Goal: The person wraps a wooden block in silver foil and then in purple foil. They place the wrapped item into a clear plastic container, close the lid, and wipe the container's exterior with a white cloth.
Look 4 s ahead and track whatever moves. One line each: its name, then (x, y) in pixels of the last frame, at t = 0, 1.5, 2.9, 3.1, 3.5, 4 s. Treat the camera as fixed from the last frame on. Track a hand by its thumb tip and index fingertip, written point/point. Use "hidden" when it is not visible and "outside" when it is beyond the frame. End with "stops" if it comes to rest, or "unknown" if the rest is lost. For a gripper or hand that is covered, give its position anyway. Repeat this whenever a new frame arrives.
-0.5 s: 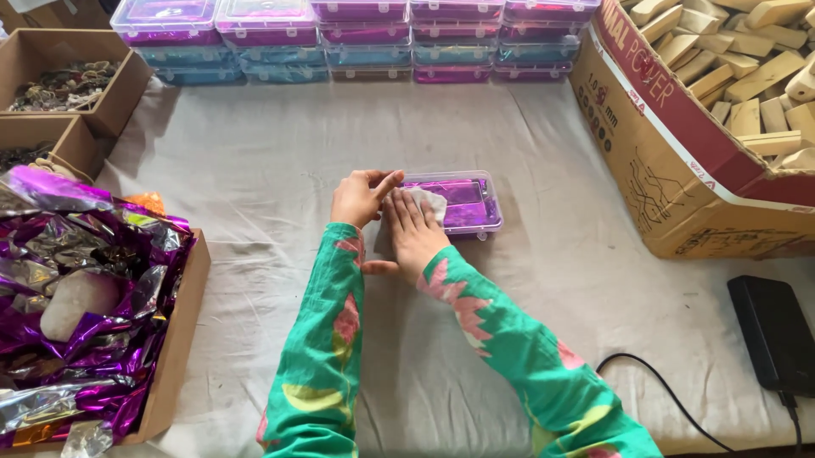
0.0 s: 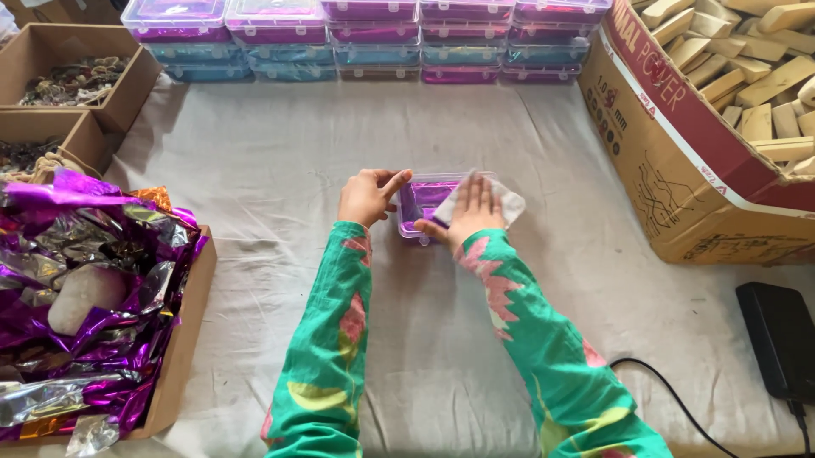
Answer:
white cloth: (486, 204) (448, 214) (472, 202) (435, 209) (485, 199) (450, 201)
left hand: (411, 170)/(401, 178) (400, 179)/(398, 173) (403, 188)/(402, 171) stops
right hand: (416, 229)/(468, 177) (404, 272)/(433, 198) (410, 223)/(465, 175) (384, 253)/(410, 188) (419, 216)/(482, 171) (417, 232)/(434, 180)

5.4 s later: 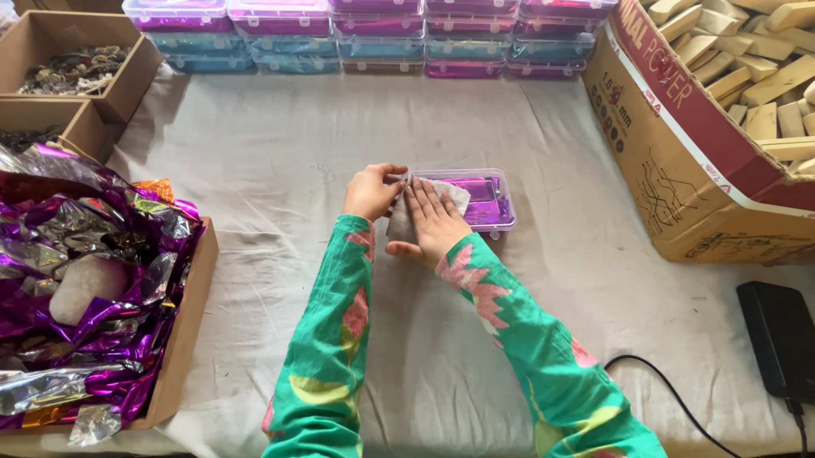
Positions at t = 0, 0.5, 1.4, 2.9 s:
white cloth: (436, 204) (486, 189) (433, 199) (482, 175)
left hand: (403, 182)/(403, 168) (402, 185)/(403, 168) (403, 172)/(401, 172) (444, 205)/(420, 177)
right hand: (390, 249)/(412, 184) (428, 219)/(480, 165) (391, 239)/(413, 179) (473, 178)/(494, 152)

